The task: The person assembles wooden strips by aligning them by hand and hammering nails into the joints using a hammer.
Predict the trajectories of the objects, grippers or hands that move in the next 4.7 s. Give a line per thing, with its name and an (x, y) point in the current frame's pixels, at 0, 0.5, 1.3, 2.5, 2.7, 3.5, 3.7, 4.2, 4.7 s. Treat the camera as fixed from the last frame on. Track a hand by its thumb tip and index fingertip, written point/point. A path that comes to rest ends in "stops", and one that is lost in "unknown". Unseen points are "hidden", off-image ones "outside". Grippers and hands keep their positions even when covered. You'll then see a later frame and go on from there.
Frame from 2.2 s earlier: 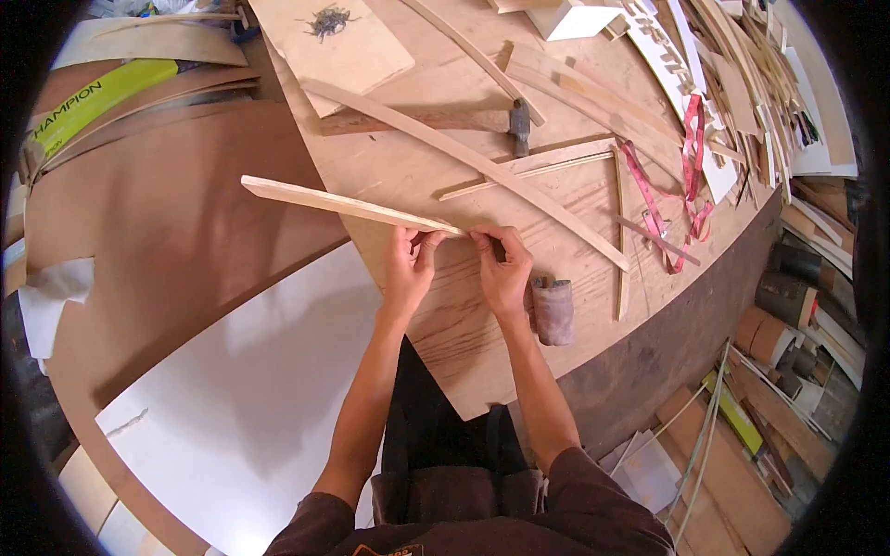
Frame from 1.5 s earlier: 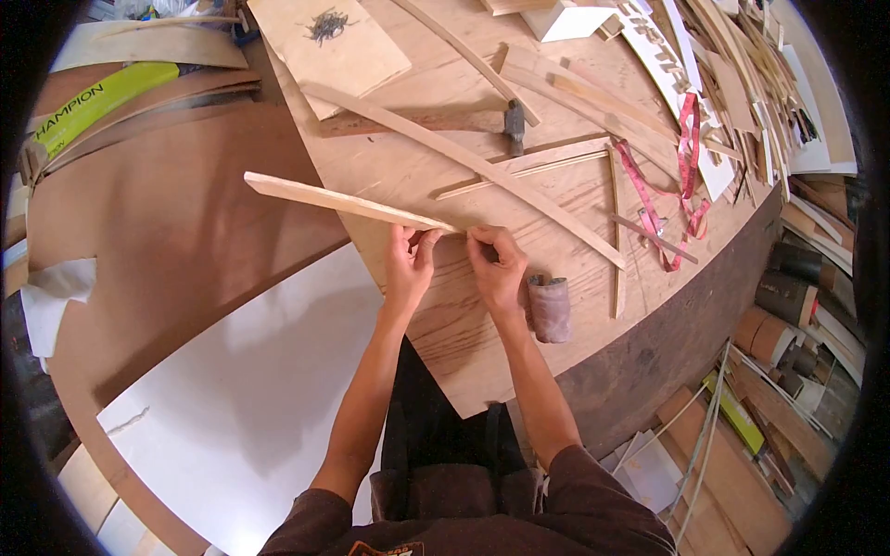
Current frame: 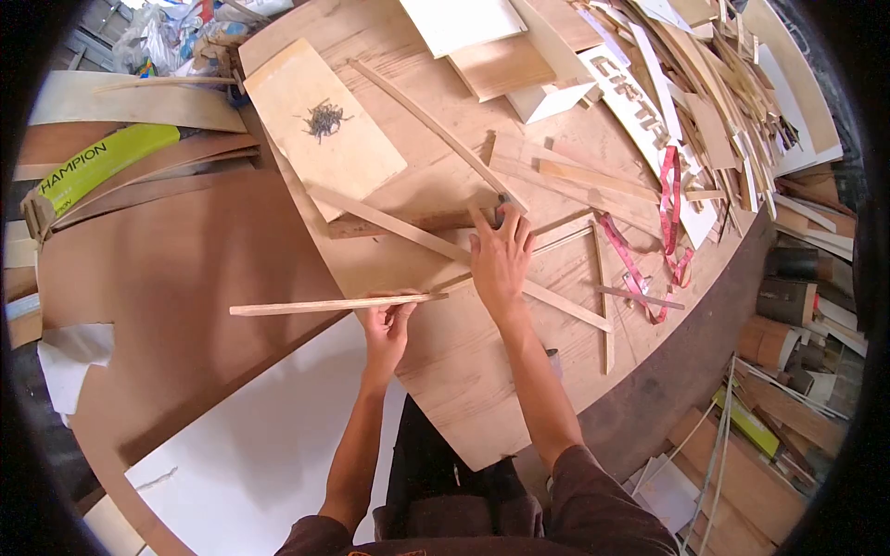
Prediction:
shorter mitred plywood strip: (337, 304) (351, 261) (429, 384) (405, 368) (401, 366) (399, 360) stops
hammer with wooden handle: (442, 221) (526, 200) (728, 399) (553, 416) (540, 410) (531, 408) (531, 408) (534, 406) (541, 399)
left hand: (412, 302)/(404, 295) (440, 270)/(426, 260) (569, 388)/(550, 371) (467, 366)/(464, 357) (463, 365)/(457, 358) stops
right hand: (477, 239)/(481, 204) (564, 240)/(581, 218) (705, 399)/(743, 369) (527, 385)/(541, 370) (538, 361)/(541, 361) (525, 354)/(530, 355) (525, 355)/(530, 356) (529, 352)/(532, 352) (509, 358)/(529, 347)

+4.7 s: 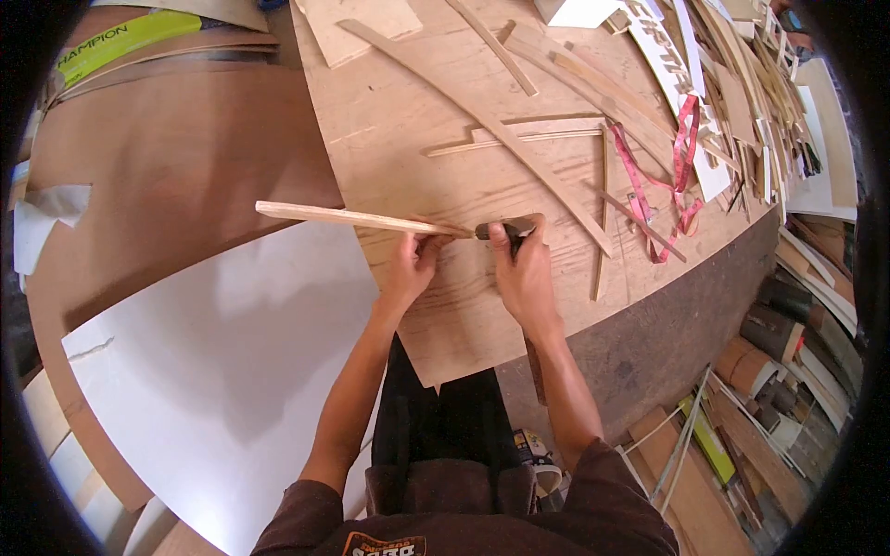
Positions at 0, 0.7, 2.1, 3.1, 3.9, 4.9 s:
right hand: (493, 228)/(517, 227) (493, 229)/(516, 227) (494, 208)/(515, 219) (484, 225)/(512, 218) (489, 221)/(516, 216) (480, 219)/(512, 214)

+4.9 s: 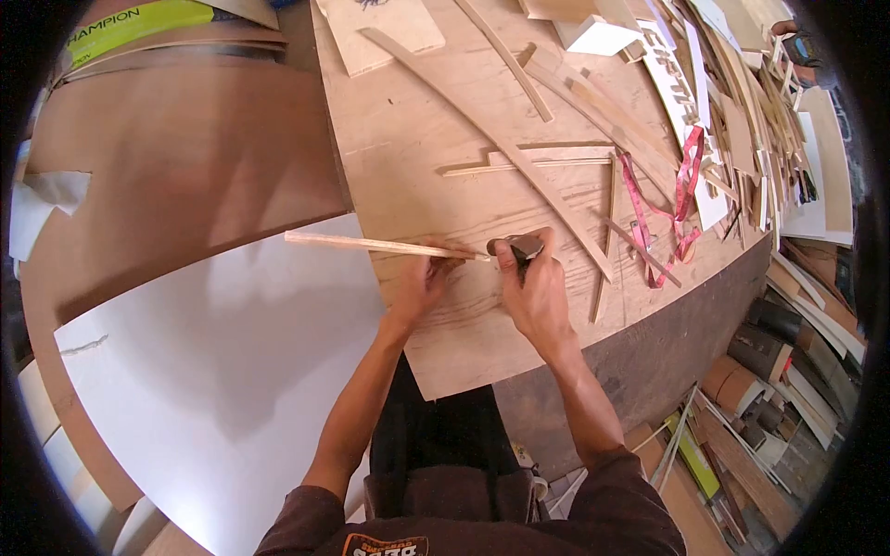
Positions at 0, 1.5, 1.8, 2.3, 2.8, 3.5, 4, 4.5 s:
shorter mitred plywood strip: (387, 246) (387, 250) (389, 256) (386, 255) (381, 232) (407, 216) (623, 362) (770, 495)
hammer with wooden handle: (534, 300) (539, 305) (537, 305) (533, 310) (546, 310) (567, 317) (710, 470) outside
left hand: (444, 263)/(450, 248) (449, 265)/(453, 254) (453, 271)/(457, 256) (451, 268)/(457, 261) (459, 264)/(451, 248) (459, 239)/(442, 227) (676, 400)/(639, 356) (746, 533)/(742, 473)
right hand: (496, 245)/(525, 240) (513, 247)/(533, 249) (511, 256)/(534, 252) (503, 264)/(530, 256) (527, 258)/(543, 261) (543, 295)/(569, 272) (676, 493)/(714, 431) outside/(734, 538)

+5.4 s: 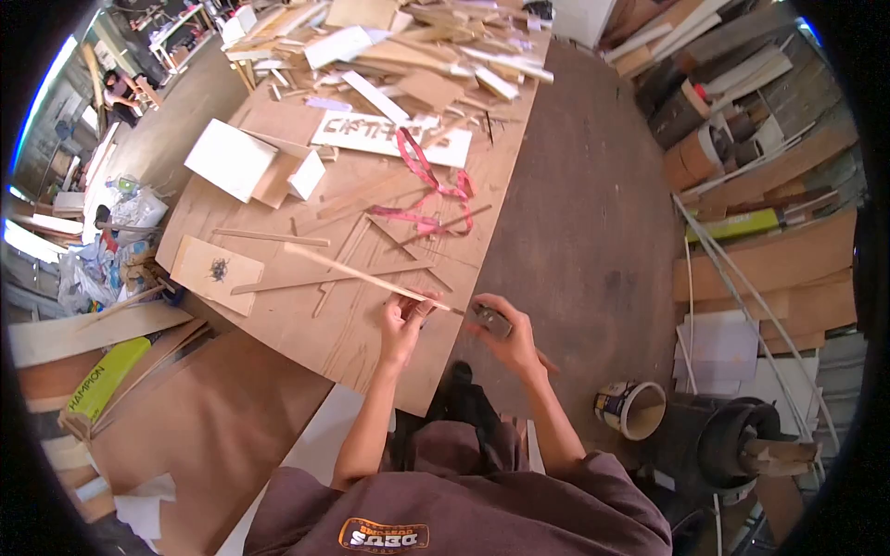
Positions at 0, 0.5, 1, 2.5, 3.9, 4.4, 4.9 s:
shorter mitred plywood strip: (373, 279) (421, 309) (416, 315) (396, 315) stops
hammer with wooden handle: (509, 334) (502, 356) (498, 353) (486, 346) stops
left hand: (430, 297)/(425, 294) (458, 318)/(460, 315) (453, 316)/(456, 315) (435, 314)/(435, 312) stops
right hand: (472, 325)/(482, 301) (487, 326)/(500, 319) (484, 313)/(495, 312) (467, 311)/(478, 309) stops

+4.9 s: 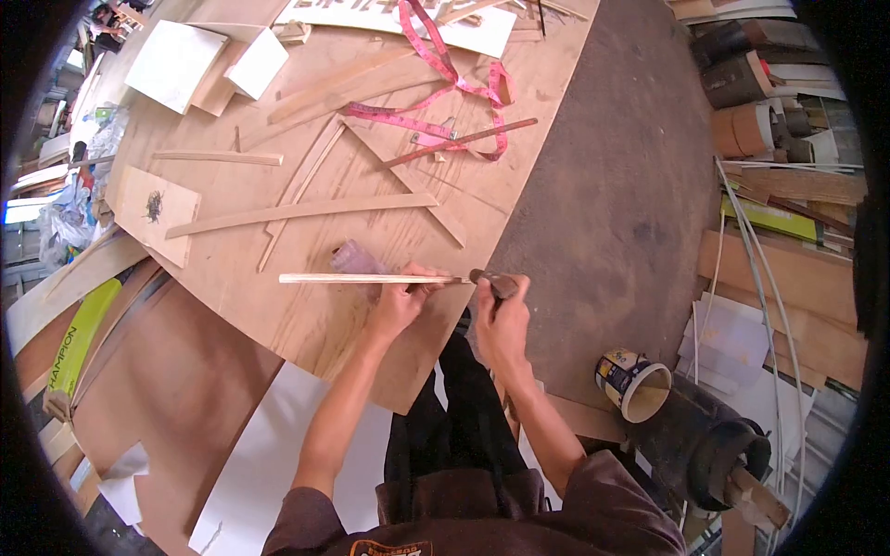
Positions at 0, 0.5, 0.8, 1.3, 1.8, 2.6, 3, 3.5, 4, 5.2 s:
shorter mitred plywood strip: (373, 279) (378, 254) (388, 260) (342, 349) (235, 383) (271, 257) (286, 236) (197, 313) (98, 505) (190, 541)
hammer with wooden handle: (501, 338) (527, 357) (551, 372) (595, 439) (516, 389) (475, 137) (465, 131) stops
longer mitred plywood strip: (298, 211) (298, 211) (298, 211) (298, 211) (298, 211) (298, 211) (298, 211) (230, 184) hidden (230, 384)
left hand: (433, 280)/(434, 276) (427, 263)/(421, 255) (442, 274)/(430, 258) (454, 388)/(459, 370) (289, 401)/(305, 382) (313, 233)/(323, 236) (327, 215)/(333, 218) (243, 287)/(249, 281) (101, 503)/(97, 483) outside/(158, 498)
right hand: (483, 283)/(501, 281) (524, 300)/(538, 296) (543, 327)/(559, 310) (567, 436)/(582, 402) (467, 402)/(481, 346) (419, 138)/(399, 110) (409, 207)/(396, 184) (308, 137)/(315, 127) unknown

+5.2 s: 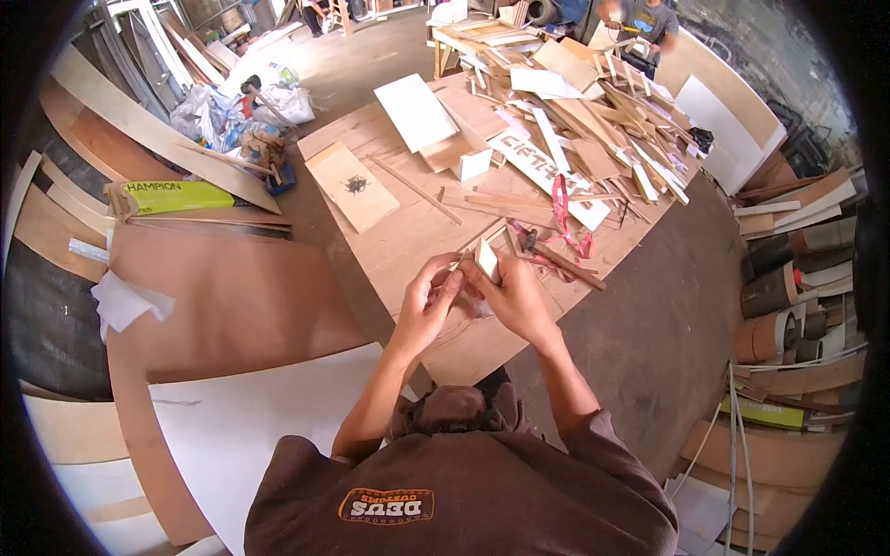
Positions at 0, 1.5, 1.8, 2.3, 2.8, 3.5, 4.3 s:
shorter mitred plywood strip: (439, 282) (424, 299) (423, 299) (417, 300) (418, 303) (414, 321) (406, 325)
longer mitred plywood strip: (487, 261) (579, 334) (572, 338) (567, 335) (569, 338) (564, 351) (563, 359)
left hand: (462, 274)/(464, 254) (452, 293)/(448, 274) (452, 293)/(450, 264) (446, 290)/(445, 260) (448, 290)/(450, 261) (444, 308)/(444, 275) (431, 313)/(432, 278)
right hand: (466, 267)/(475, 270) (475, 286)/(476, 265) (471, 285)/(473, 267) (464, 280)/(466, 263) (466, 281)/(471, 261) (459, 299)/(459, 280) (449, 305)/(449, 283)

